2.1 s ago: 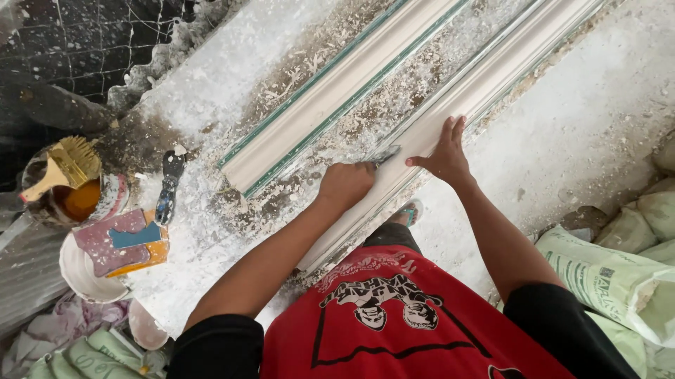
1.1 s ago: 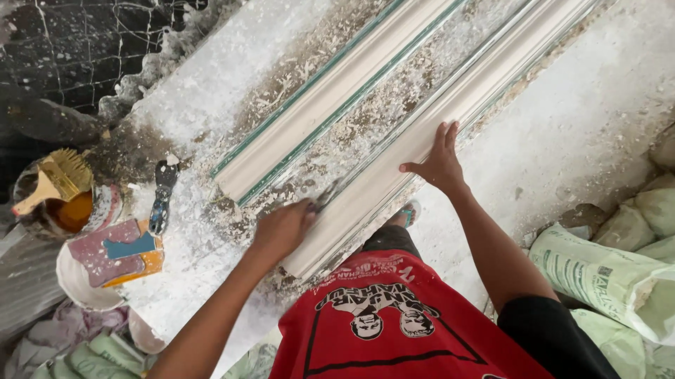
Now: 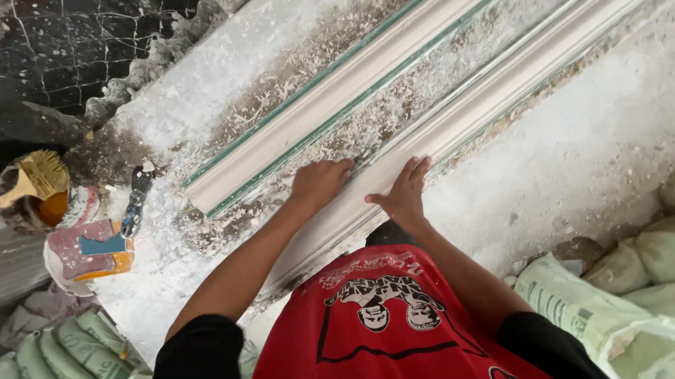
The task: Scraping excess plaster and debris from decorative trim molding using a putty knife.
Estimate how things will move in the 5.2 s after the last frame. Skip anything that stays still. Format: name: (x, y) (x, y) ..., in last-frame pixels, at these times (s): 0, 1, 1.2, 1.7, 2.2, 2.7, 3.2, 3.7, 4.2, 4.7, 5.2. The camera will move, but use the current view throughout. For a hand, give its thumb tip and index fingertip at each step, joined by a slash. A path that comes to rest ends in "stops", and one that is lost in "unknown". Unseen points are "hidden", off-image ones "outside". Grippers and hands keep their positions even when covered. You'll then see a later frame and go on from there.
putty knife with purple handle: (358, 163) (365, 163) (384, 156) (331, 196) (373, 171) (360, 177) (368, 171) (350, 172) (365, 173) (384, 169) (424, 138)
left hand: (340, 179)/(343, 173) (356, 174)/(359, 174) (364, 168)/(362, 174) (320, 211)/(323, 203) (362, 187)/(366, 177) (354, 191)/(357, 182) (361, 183)/(366, 175) (345, 187)/(350, 179) (352, 191)/(356, 179) (369, 186)/(377, 175) (414, 154)/(413, 153)
right hand: (367, 199)/(416, 159) (497, 102)/(528, 96) (498, 105)/(528, 98) (500, 110)/(530, 98) (498, 112)/(529, 99) (497, 111)/(527, 99) (492, 109)/(524, 95) (490, 111)/(524, 95) (489, 111)/(519, 94) (490, 113)/(518, 94) (494, 114)/(520, 96)

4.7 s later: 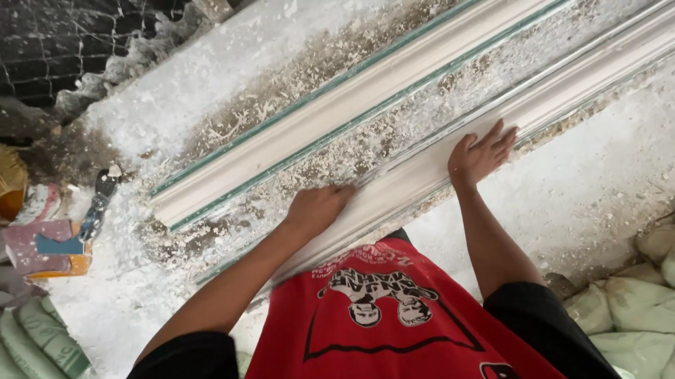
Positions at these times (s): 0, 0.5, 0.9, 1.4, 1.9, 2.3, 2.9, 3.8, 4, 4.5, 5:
putty knife with purple handle: (359, 184) (401, 157) (366, 174) (330, 190) (413, 144) (397, 160) (374, 166) (394, 189) (399, 189) (421, 190) (406, 192)
left hand: (341, 201)/(351, 189) (389, 174)/(390, 171) (359, 185)/(357, 184) (322, 204)/(325, 192) (398, 161)/(405, 147) (388, 175)/(387, 164) (366, 179)/(368, 163) (365, 212)/(370, 193) (380, 207)/(383, 194) (398, 207)/(400, 201) (381, 203)/(384, 207)
right hand: (475, 134)/(506, 116) (479, 135)/(507, 119) (484, 128)/(507, 118) (485, 127)/(506, 117) (483, 127)/(503, 115) (487, 127)/(509, 118) (475, 129)/(501, 114) (497, 137)/(496, 116) (487, 133)/(485, 114) unknown

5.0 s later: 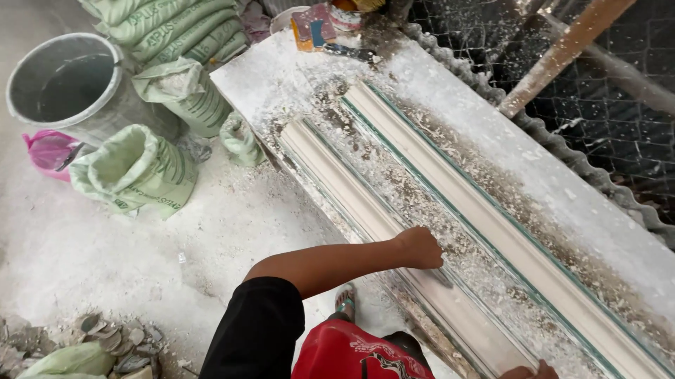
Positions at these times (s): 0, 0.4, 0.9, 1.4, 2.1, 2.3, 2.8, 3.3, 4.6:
putty knife with purple handle: (442, 276) (448, 295) (404, 255) (430, 267) (476, 320) (443, 286) (466, 304) (476, 315) (452, 278)
left hand: (424, 256)/(421, 260) (425, 277)/(426, 280) (380, 238)/(395, 239) (407, 255)/(421, 260) (450, 303)/(453, 299) (423, 270)/(438, 273) (444, 286)/(459, 292) (465, 314)/(465, 311) (443, 276)/(440, 270)
right hand: (532, 370)/(541, 363) (491, 336)/(501, 328) (492, 347)/(506, 339) (501, 360)/(520, 353) outside outside outside outside outside

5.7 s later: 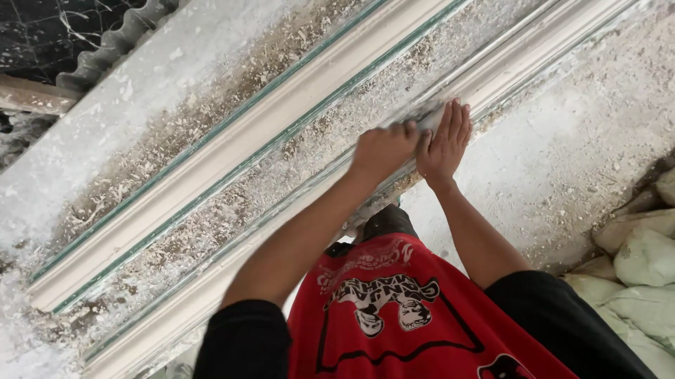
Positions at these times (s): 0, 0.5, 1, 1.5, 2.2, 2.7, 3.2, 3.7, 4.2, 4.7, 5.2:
putty knife with purple handle: (424, 119) (378, 145) (369, 147) (478, 62) (373, 135) (392, 115) (331, 173) (329, 173) (348, 156) (435, 91) (428, 98)
left hand: (399, 142)/(398, 131) (356, 164)/(363, 145) (330, 177)/(355, 153) (453, 87)/(470, 65) (361, 156)/(349, 148) (378, 139)/(365, 134) (325, 194)/(309, 190) (331, 191)/(320, 183) (350, 171)/(338, 165) (425, 114)/(411, 107) (415, 114)/(400, 114)
right hand: (429, 130)/(452, 103) (429, 126)/(459, 99) (499, 104)/(522, 73) (556, 33)/(585, 9) (547, 29)/(572, 7) (554, 29)/(579, 7) (552, 30)/(577, 7) (546, 29)/(572, 7) (550, 31)/(574, 7) (552, 34)/(573, 10) (554, 34)/(577, 10)

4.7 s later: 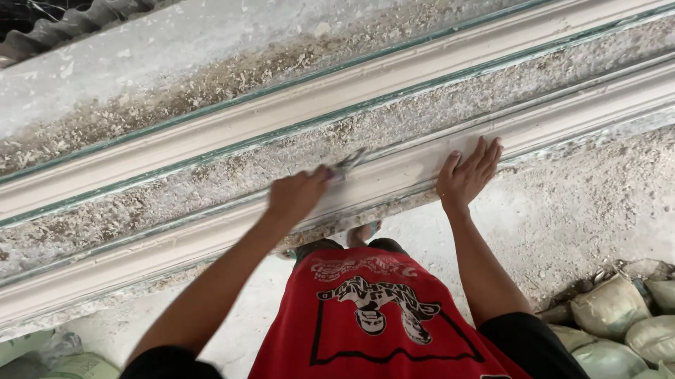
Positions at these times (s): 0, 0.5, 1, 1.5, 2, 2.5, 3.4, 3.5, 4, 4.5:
putty knife with purple handle: (344, 165) (331, 170) (387, 156) (344, 165) (388, 164) (428, 156) (372, 178) (395, 168) (408, 152) (459, 137)
left hand: (326, 183)/(321, 171) (312, 182)/(304, 176) (365, 175)/(370, 157) (330, 180)/(333, 163) (340, 181)/(371, 166) (395, 172)/(411, 160) (334, 191)/(356, 175) (364, 183)/(379, 167) (391, 166)/(388, 157) (440, 153)/(432, 149)
right hand: (458, 151)/(484, 137) (460, 153)/(486, 138) (458, 156)/(484, 142) (459, 158)/(483, 144) (460, 161)/(484, 145) (458, 164)/(485, 148) (460, 166)/(492, 152) stops

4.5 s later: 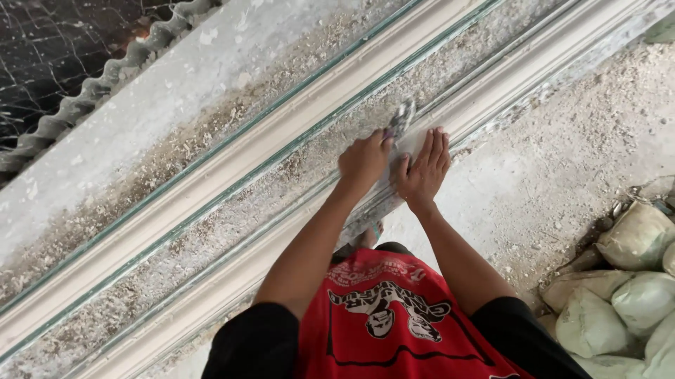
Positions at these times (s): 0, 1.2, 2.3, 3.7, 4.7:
putty knife with purple handle: (398, 122) (363, 161) (501, 50) (581, 22) outside
left hand: (385, 144)/(378, 142) (338, 180)/(352, 157) (487, 75)/(478, 70) (550, 50)/(542, 48) (598, 14)/outside
right hand: (408, 155)/(432, 131) (421, 161)/(436, 132) (511, 89)/(560, 53) (515, 99)/(557, 60) (593, 69)/(584, 58)

